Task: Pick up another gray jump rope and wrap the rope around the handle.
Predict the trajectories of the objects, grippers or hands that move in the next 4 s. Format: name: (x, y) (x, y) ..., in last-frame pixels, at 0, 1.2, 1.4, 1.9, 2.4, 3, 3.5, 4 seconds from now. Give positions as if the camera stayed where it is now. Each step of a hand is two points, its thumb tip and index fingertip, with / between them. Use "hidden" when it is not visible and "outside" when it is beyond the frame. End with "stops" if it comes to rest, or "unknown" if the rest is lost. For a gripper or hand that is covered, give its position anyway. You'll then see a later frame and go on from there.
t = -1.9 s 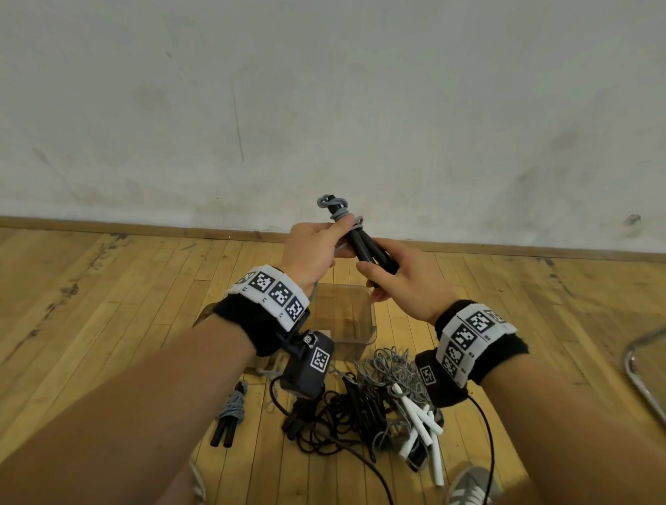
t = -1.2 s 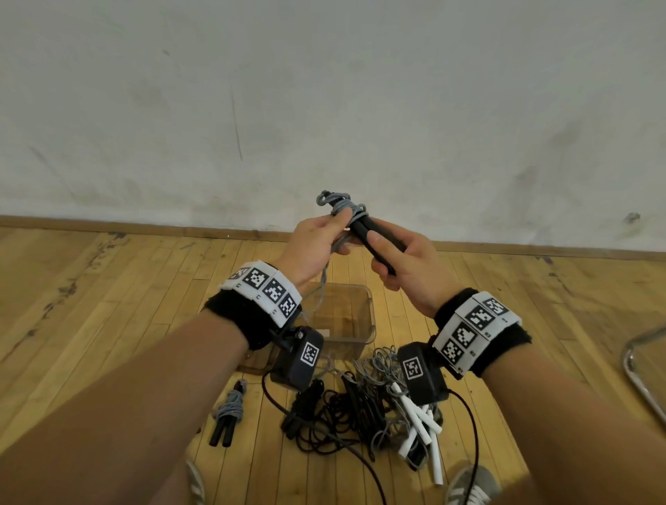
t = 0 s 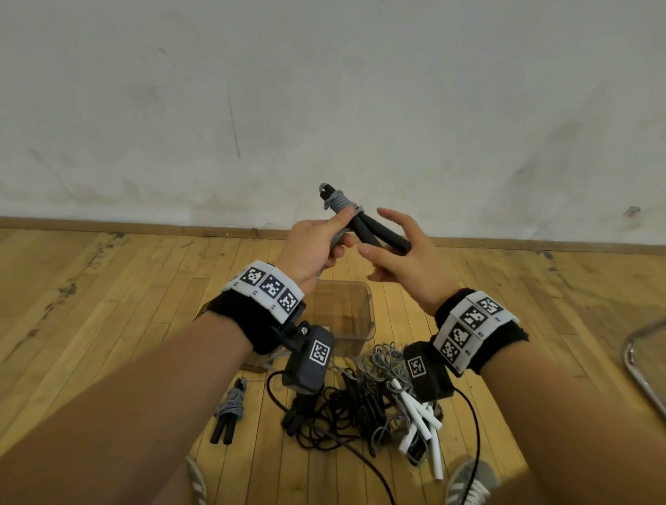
gray jump rope with black handles: (361, 221) (348, 226) (355, 224) (365, 221) (345, 222) (358, 220) (358, 215) (361, 215)
left hand: (351, 208)/(358, 231) (345, 205)/(352, 235) (347, 205)/(357, 240) (351, 225)/(359, 230) (338, 206)/(342, 227) (344, 214)/(351, 232) (356, 210)/(361, 227) (345, 212)/(359, 234)
right hand: (361, 248)/(375, 213) (358, 243)/(365, 204) (360, 247)/(361, 226) (375, 247)/(383, 206) (373, 226)/(358, 210) (365, 240)/(371, 217) (359, 248)/(378, 214) (372, 245)/(372, 205)

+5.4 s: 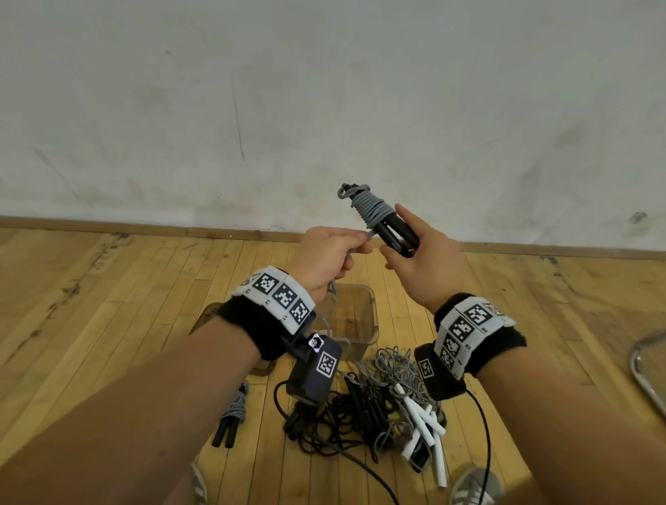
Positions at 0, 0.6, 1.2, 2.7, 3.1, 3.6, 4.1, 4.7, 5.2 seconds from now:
gray jump rope with black handles: (380, 219) (354, 222) (367, 226) (368, 224) (372, 219) (352, 231) (367, 231) (370, 226) (377, 236)
left hand: (362, 233)/(368, 238) (352, 207)/(358, 234) (355, 224)/(355, 235) (359, 224)/(365, 235) (357, 217)/(365, 227) (354, 215)/(343, 239) (356, 221)/(363, 228) (372, 221)/(371, 233) (369, 234)/(359, 232)
right hand: (385, 246)/(399, 203) (366, 243)/(369, 208) (371, 250)/(378, 219) (375, 254)/(386, 213) (377, 257)/(386, 209) (375, 239)/(366, 225) (383, 230)/(366, 224) (365, 240)/(380, 212) (365, 252)/(371, 225)

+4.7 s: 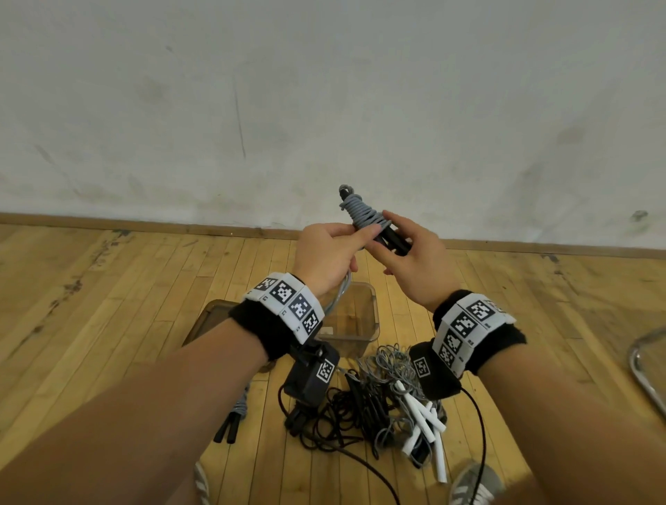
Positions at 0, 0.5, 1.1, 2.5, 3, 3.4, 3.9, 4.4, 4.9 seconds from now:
left hand: (374, 218)/(374, 230) (371, 230)/(361, 229) (362, 204)/(357, 242) (365, 209)/(356, 253) (376, 232)/(366, 221) (369, 232)/(364, 219) (357, 217)/(359, 230) (365, 235)/(362, 225) (367, 250)/(375, 232)
right hand: (367, 237)/(383, 209) (368, 249)/(374, 221) (368, 240)/(368, 208) (363, 255)/(372, 213) (384, 229)/(383, 205) (388, 233)/(383, 208) (364, 251)/(379, 211) (368, 249)/(371, 224) (379, 243)/(382, 215)

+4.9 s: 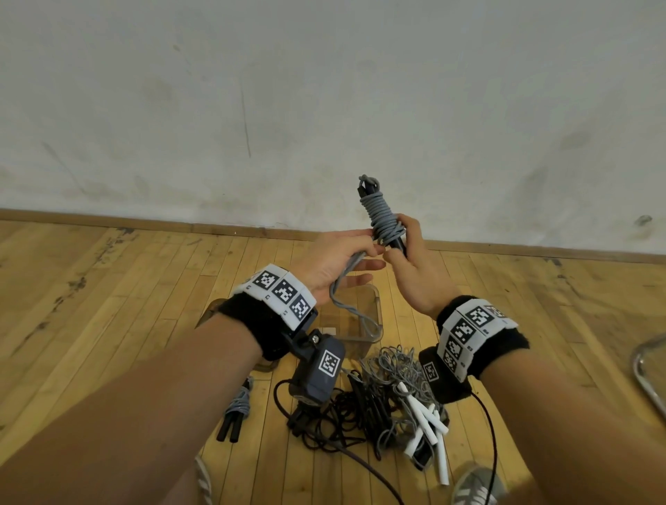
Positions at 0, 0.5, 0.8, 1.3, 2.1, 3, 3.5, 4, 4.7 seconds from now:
gray jump rope with black handles: (385, 223) (377, 230) (379, 227) (381, 224) (367, 226) (379, 224) (394, 218) (393, 220) (364, 229)
left hand: (375, 251)/(383, 234) (362, 257)/(383, 247) (354, 246)/(369, 255) (364, 234)/(370, 252) (371, 210)/(365, 234) (377, 211)/(376, 237) (372, 224)/(373, 230) (374, 239)/(372, 236) (364, 211)/(363, 242)
right hand: (387, 245)/(390, 217) (376, 250)/(383, 223) (370, 252)/(392, 225) (376, 252)/(393, 221) (378, 233)/(374, 223) (375, 250)/(391, 209) (385, 242)/(386, 228) (389, 243)/(402, 210) (373, 251)/(371, 214)

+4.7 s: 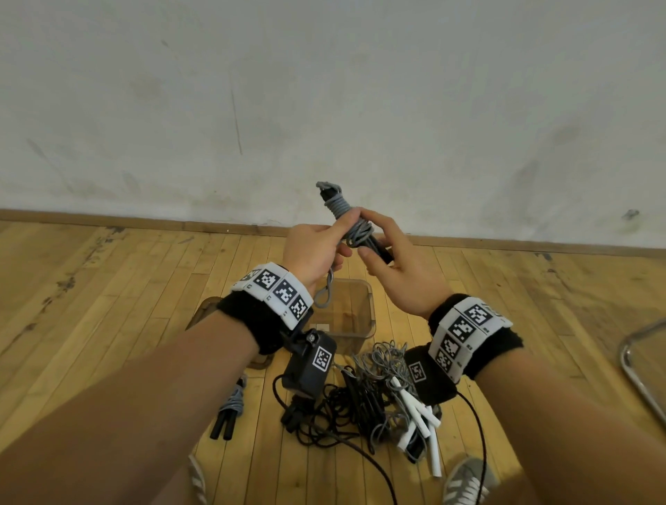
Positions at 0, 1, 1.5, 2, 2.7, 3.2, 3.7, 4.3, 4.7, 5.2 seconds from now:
gray jump rope with black handles: (354, 225) (358, 228) (371, 223) (378, 219) (413, 213) (387, 215) (383, 218) (386, 226) (377, 229) (385, 215)
left hand: (353, 206)/(353, 238) (362, 210)/(354, 234) (363, 212)/(366, 225) (356, 212)/(357, 234) (344, 231)/(349, 228) (386, 260)/(373, 231) (370, 226)/(373, 222) (390, 226)/(378, 224) (382, 217)/(370, 228) (379, 221)/(373, 229)
right hand: (362, 246)/(360, 210) (365, 253)/(372, 207) (390, 214)/(368, 234) (397, 207)/(376, 225) (411, 209)/(413, 205) (402, 208)/(381, 235) (383, 221)/(382, 212) (395, 218)/(385, 224) (396, 212)/(378, 207) (372, 229)/(383, 206)

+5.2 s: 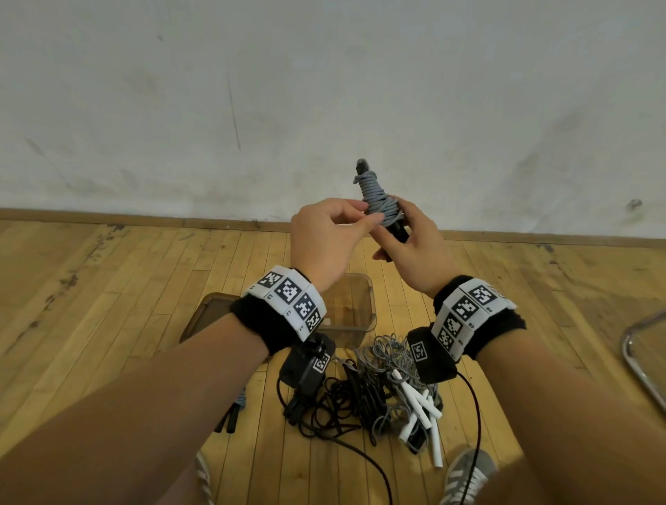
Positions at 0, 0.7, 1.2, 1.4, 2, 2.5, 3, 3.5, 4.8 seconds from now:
gray jump rope with black handles: (382, 207) (386, 213) (386, 215) (380, 222) (377, 228) (378, 232) (375, 238) (374, 237) (374, 227)
left hand: (376, 213)/(370, 221) (378, 229)/(376, 225) (369, 215)/(372, 211) (369, 222)/(364, 222) (366, 243)/(360, 235) (371, 240)/(364, 235) (368, 242)/(360, 235) (360, 230)/(356, 232) (368, 214)/(358, 227)
right hand: (369, 221)/(380, 198) (377, 217)/(389, 197) (383, 221)/(389, 199) (377, 228)/(384, 201) (373, 232)/(381, 214) (374, 226)/(379, 221) (379, 233)/(376, 226) (375, 232)/(380, 227) (386, 227)/(372, 220)

